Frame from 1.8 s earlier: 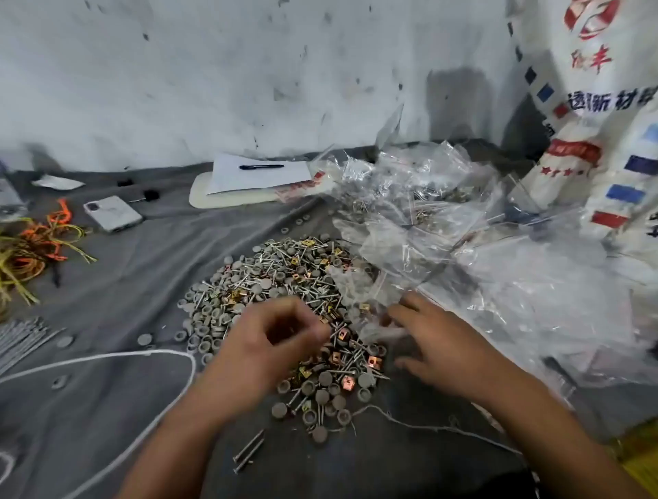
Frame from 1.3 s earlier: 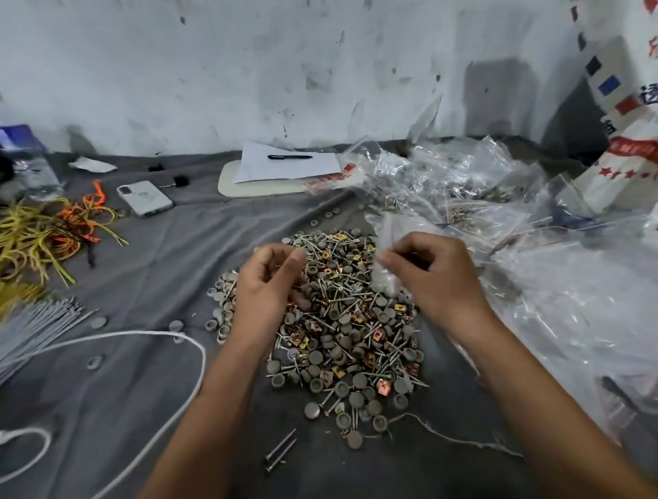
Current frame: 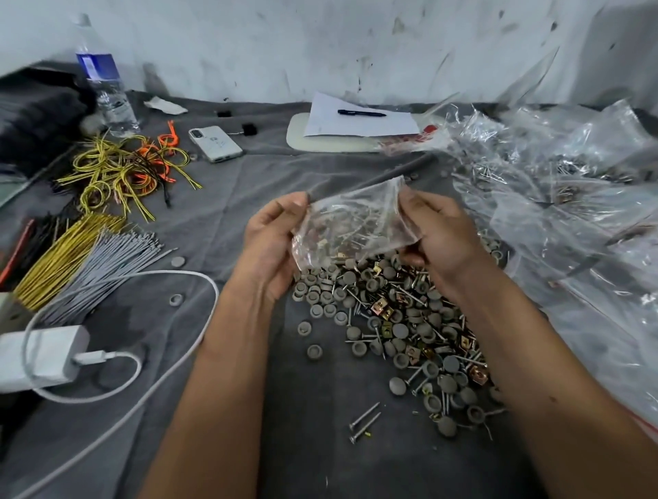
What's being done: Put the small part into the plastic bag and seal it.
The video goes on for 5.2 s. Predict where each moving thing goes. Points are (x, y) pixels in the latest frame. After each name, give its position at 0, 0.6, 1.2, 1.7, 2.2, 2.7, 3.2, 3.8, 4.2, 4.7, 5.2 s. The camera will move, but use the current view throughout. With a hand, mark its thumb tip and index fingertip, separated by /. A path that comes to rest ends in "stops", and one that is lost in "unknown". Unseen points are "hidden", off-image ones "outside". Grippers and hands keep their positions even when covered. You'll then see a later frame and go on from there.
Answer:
small clear zip bag: (352, 222) (342, 229) (341, 236) (361, 247) (379, 239) (383, 233) (384, 232) (369, 217) (331, 216) (364, 243) (376, 242)
left hand: (310, 209)/(311, 203) (358, 204)/(331, 226) (334, 220)/(332, 233) (354, 237)/(351, 242) (370, 233)/(369, 235) (375, 232)/(376, 230) (378, 235)/(382, 234) (342, 211)/(343, 208) (313, 208)/(315, 203) (349, 236)/(352, 234) (362, 233)/(367, 229)
right hand: (400, 192)/(386, 203) (351, 249)/(366, 246) (354, 261)/(371, 253) (381, 260)/(387, 253) (384, 243)/(395, 229) (384, 243)/(397, 224) (390, 238)/(402, 231) (387, 206)/(398, 198) (368, 260)/(374, 254) (384, 244)/(387, 238) (380, 245)/(382, 234)

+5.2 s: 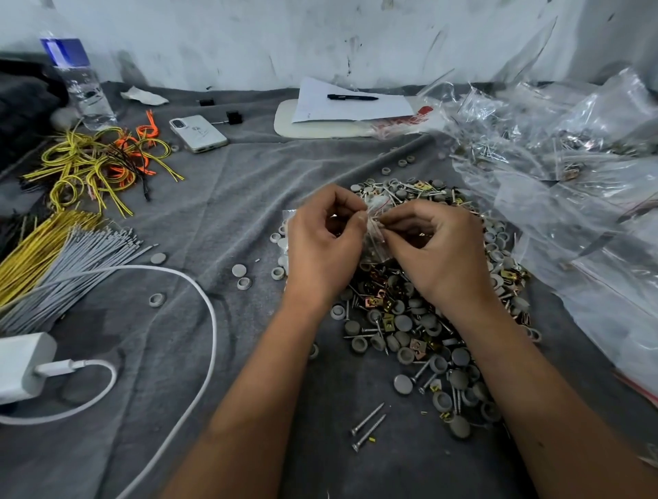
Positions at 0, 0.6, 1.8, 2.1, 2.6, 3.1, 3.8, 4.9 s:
small clear zip bag: (373, 226) (363, 211) (279, 206) (302, 216) (283, 194) (345, 218) (363, 226) (363, 211)
left hand: (357, 217)/(362, 212) (339, 205)/(343, 200) (277, 184)/(265, 186) (301, 195)/(305, 190) (261, 179)/(244, 176) (336, 227)/(338, 225) (352, 224)/(354, 227) (337, 205)/(342, 209)
right hand: (378, 229)/(379, 217) (388, 216)/(385, 199) (373, 243)/(379, 239) (352, 243)/(359, 193) (399, 212)/(396, 207) (372, 247)/(388, 233) (372, 237)/(373, 219) (392, 207)/(380, 193)

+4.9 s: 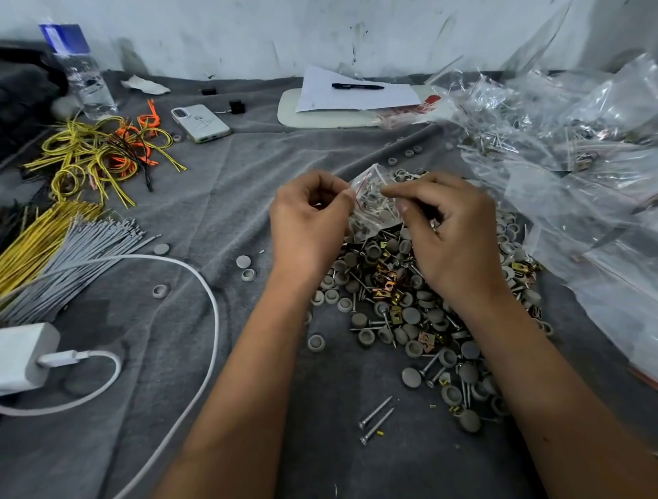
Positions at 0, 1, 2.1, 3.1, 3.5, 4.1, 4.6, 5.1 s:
small clear zip bag: (371, 201) (281, 188) (368, 196) (373, 189) (365, 196) (378, 195) (381, 188) (330, 181)
gray plastic cap: hidden (387, 218) (387, 202) hidden hidden hidden hidden hidden
left hand: (344, 194)/(349, 198) (262, 178)/(257, 181) (356, 195)/(357, 193) (358, 191)/(366, 193) (337, 183)/(348, 185) (356, 188)/(361, 189) (367, 195)/(367, 204) (312, 187)/(318, 193)
right hand: (401, 196)/(390, 181) (382, 216)/(391, 215) (390, 208)/(390, 192) (391, 200)/(385, 189) (366, 228)/(365, 209) (392, 226)/(384, 217) (400, 228)/(374, 209) (371, 246)/(377, 223)

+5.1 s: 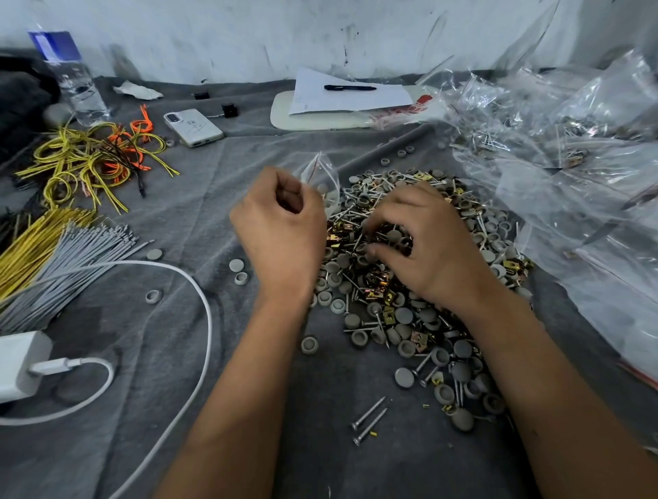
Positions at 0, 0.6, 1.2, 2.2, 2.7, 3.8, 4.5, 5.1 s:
small clear zip bag: (320, 183) (338, 198) (341, 197) (366, 201) (318, 170) (263, 186) (355, 211) (363, 208)
left hand: (302, 190)/(307, 196) (329, 207)/(338, 212) (332, 207)/(341, 210) (350, 198)/(358, 207) (304, 173)/(305, 184) (242, 185)/(230, 196) (345, 207)/(348, 222) (349, 203)/(355, 218)
right hand: (363, 247)/(368, 223) (365, 246)/(373, 238) (364, 243)/(376, 234) (376, 206)/(370, 190) (371, 227)/(375, 222) (378, 211)/(381, 214) (378, 220)/(376, 203) (371, 216)/(372, 197)

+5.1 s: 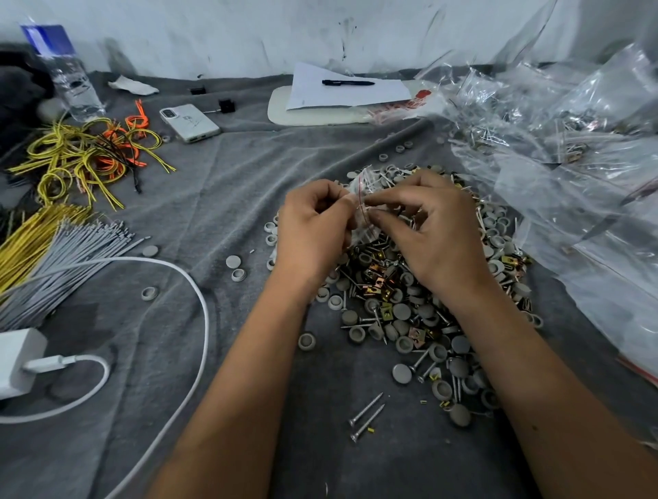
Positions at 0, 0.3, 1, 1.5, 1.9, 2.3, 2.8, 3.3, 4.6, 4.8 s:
small clear zip bag: (361, 204) (355, 200) (327, 184) (339, 191) (354, 201) (361, 204) (361, 203) (364, 202) (338, 191) (340, 190)
small brass square clip: hidden hidden hidden hidden hidden (380, 204) (368, 210) hidden hidden hidden
left hand: (346, 199)/(352, 213) (336, 195)/(345, 206) (312, 190)/(318, 200) (322, 194)/(330, 206) (337, 198)/(347, 211) (351, 201)/(355, 216) (352, 200)/(358, 217) (346, 197)/(352, 212) (321, 195)/(328, 205) (322, 195)/(329, 205)
right hand: (369, 211)/(369, 192) (378, 206)/(382, 200) (367, 255)/(376, 247) (374, 218)/(378, 216) (386, 200)/(384, 196) (383, 208)/(379, 192) (373, 214)/(373, 198) (378, 207)/(378, 188) (357, 278)/(363, 247) (357, 274)/(362, 246)

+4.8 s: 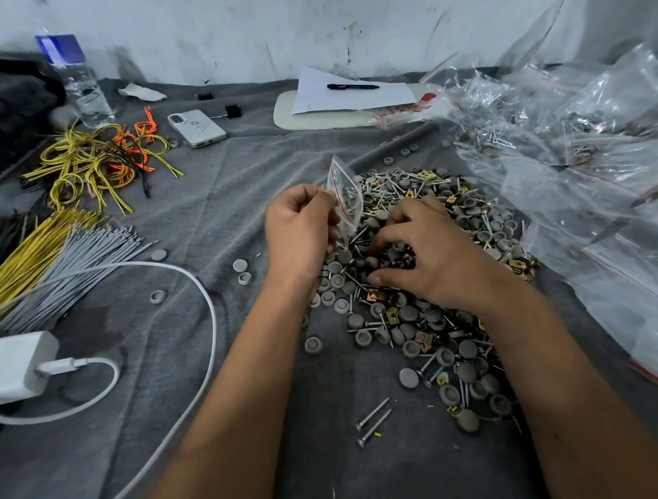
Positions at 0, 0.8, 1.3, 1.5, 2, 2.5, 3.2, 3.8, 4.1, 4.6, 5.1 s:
small clear zip bag: (345, 194) (348, 195) (349, 197) (359, 204) (376, 212) (382, 206) (348, 191) (291, 191) (348, 202) (384, 213) (381, 210)
left hand: (328, 199)/(335, 209) (331, 200)/(338, 212) (330, 199)/(339, 212) (339, 202)/(349, 215) (363, 212)/(369, 225) (370, 204)/(374, 220) (331, 190)/(338, 203) (274, 187)/(279, 197) (328, 193)/(341, 210) (374, 207)/(371, 228) (370, 207)/(371, 230)
right hand: (362, 278)/(368, 249) (365, 278)/(374, 260) (383, 228)/(380, 215) (391, 212)/(389, 199) (387, 221)/(383, 208) (387, 215)/(380, 200) (380, 220)/(381, 210) (389, 257)/(401, 252) (390, 217)/(400, 218) (398, 207)/(392, 195) (394, 221)/(390, 206)

